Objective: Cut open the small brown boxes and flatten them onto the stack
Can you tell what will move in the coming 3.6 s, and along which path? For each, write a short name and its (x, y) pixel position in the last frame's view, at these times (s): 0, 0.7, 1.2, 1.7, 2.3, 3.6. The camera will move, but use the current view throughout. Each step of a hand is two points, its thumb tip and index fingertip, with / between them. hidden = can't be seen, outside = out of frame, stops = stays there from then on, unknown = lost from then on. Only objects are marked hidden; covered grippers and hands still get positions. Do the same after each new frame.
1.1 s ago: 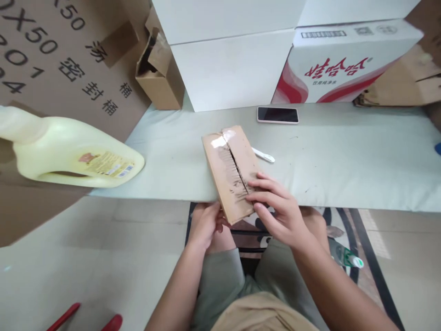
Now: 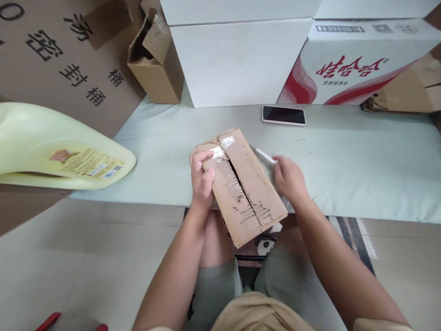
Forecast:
small brown cardboard box: (241, 187) (244, 188) (243, 188) (243, 188) (244, 188) (222, 197)
white utility knife: (267, 158) (257, 173) (258, 176) (258, 177) (268, 180) (292, 175)
left hand: (210, 169)/(211, 157) (222, 178)/(219, 159) (222, 178)/(219, 160) (221, 178)/(220, 161) (219, 179)/(218, 161) (182, 212)/(188, 212)
right hand: (278, 164)/(271, 160) (261, 182)/(247, 172) (264, 186)/(248, 176) (263, 186)/(248, 178) (281, 194)/(264, 185) (271, 214)/(281, 183)

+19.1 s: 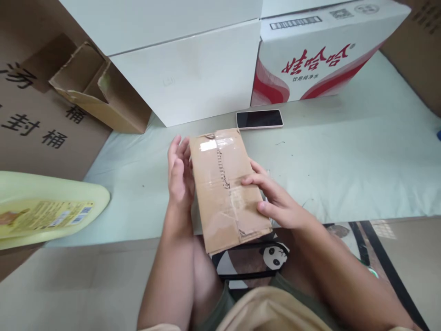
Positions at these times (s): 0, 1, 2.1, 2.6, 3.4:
small brown cardboard box: (227, 189) (224, 193) (248, 203) stops
left hand: (178, 160)/(179, 139) (194, 162)/(192, 152) (215, 166)/(217, 156) stops
right hand: (253, 210)/(238, 187) (280, 164)/(275, 162) (244, 166)/(235, 157) (238, 167)/(233, 158) (246, 166)/(235, 165)

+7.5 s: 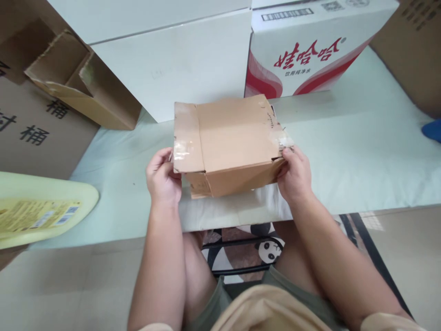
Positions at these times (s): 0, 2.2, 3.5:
small brown cardboard box: (229, 144) (222, 161) (259, 95)
left hand: (175, 157)/(171, 151) (148, 138)/(173, 142) outside/(320, 307)
right hand: (279, 150)/(277, 151) (310, 139)/(291, 149) (303, 145)/(298, 160)

